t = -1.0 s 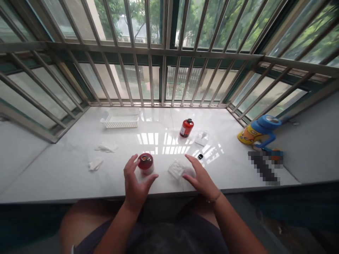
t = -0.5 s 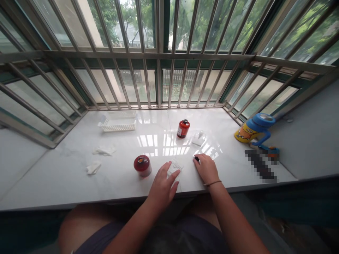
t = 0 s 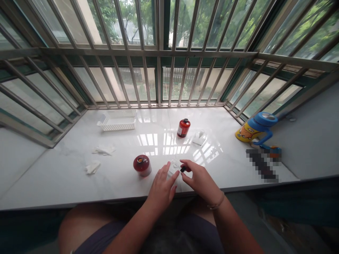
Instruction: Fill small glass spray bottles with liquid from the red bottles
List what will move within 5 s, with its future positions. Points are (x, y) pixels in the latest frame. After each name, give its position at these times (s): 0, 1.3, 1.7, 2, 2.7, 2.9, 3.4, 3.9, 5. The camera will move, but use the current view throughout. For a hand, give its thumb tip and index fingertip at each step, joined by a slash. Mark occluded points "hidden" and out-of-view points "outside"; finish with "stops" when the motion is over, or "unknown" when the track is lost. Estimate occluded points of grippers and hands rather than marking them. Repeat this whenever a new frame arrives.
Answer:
black bottle cap: (183, 169) (176, 166) (176, 165) (176, 165) (176, 165) (176, 164) (176, 165) (171, 159) (140, 160)
left hand: (171, 185)/(180, 172) (169, 186)/(179, 172) (168, 186)/(178, 172) (168, 187)/(178, 173) (168, 187)/(178, 173) (168, 187)/(179, 173) (168, 187)/(178, 172) (172, 187)/(178, 172) (149, 166)/(142, 155)
right hand: (184, 173)/(179, 162) (182, 166)/(182, 160) (178, 168)/(174, 162) (173, 168)/(173, 162) (173, 164)/(175, 154) (173, 165)/(175, 150) (177, 168)/(173, 153) (171, 162)/(170, 154) (150, 158)/(153, 156)

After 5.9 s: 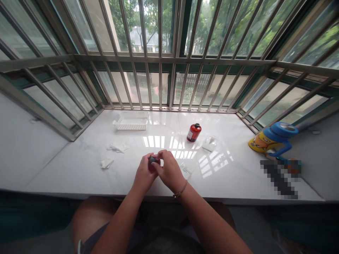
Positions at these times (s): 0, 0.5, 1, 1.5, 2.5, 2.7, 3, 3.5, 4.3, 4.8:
dark red bottle: (154, 165) (155, 163) (174, 150) (191, 145) stops
black bottle cap: (151, 160) (154, 159) (174, 144) (193, 140) stops
small clear glass bottle: (185, 171) (185, 171) (190, 173) (202, 176) (199, 179) (198, 177) (198, 179) (202, 180) (207, 181) (211, 181)
crumpled white tissue: (106, 164) (106, 164) (106, 164) (106, 164) (109, 163) (109, 162) (132, 161) (161, 167) (181, 169) (133, 157)
left hand: (158, 166)/(153, 155) (157, 164)/(152, 154) (180, 155)/(173, 140) (198, 154)/(187, 136) (107, 157)/(106, 159) (108, 165)/(108, 164) (130, 169)/(135, 163) (161, 181)/(167, 169) (185, 184)/(188, 172) (138, 165)/(135, 156)
right hand: (156, 164)/(157, 159) (155, 164)/(156, 158) (189, 178)/(191, 160) (199, 180)/(206, 164) (196, 184)/(205, 167) (196, 184)/(204, 167) (196, 184)/(204, 167) (200, 186)/(206, 169) (204, 186)/(212, 170) (207, 187)/(216, 171)

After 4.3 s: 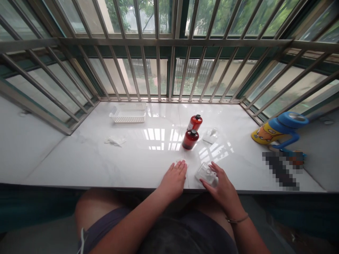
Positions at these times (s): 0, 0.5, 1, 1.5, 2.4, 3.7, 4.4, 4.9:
small clear glass bottle: (206, 174) (210, 175) (209, 179) (195, 174) (184, 175) stops
crumpled white tissue: (180, 162) (131, 151) (180, 154) (99, 162) (95, 164) stops
white spray pump top: (114, 143) (114, 143) (114, 143) (114, 143) (118, 139) (180, 167) stops
left hand: (184, 177)/(187, 165) (136, 158)/(133, 150) (181, 165)/(184, 156) (101, 167)/(100, 162) (123, 138)/(119, 138) (187, 181)/(183, 161) (187, 178)/(182, 164) (186, 177)/(182, 162)
right hand: (203, 179)/(212, 163) (206, 179)/(216, 164) (206, 183)/(215, 166) (193, 179)/(199, 163) (182, 180)/(187, 163) (183, 184)/(185, 159) (179, 176)/(185, 158) (192, 174)/(190, 162)

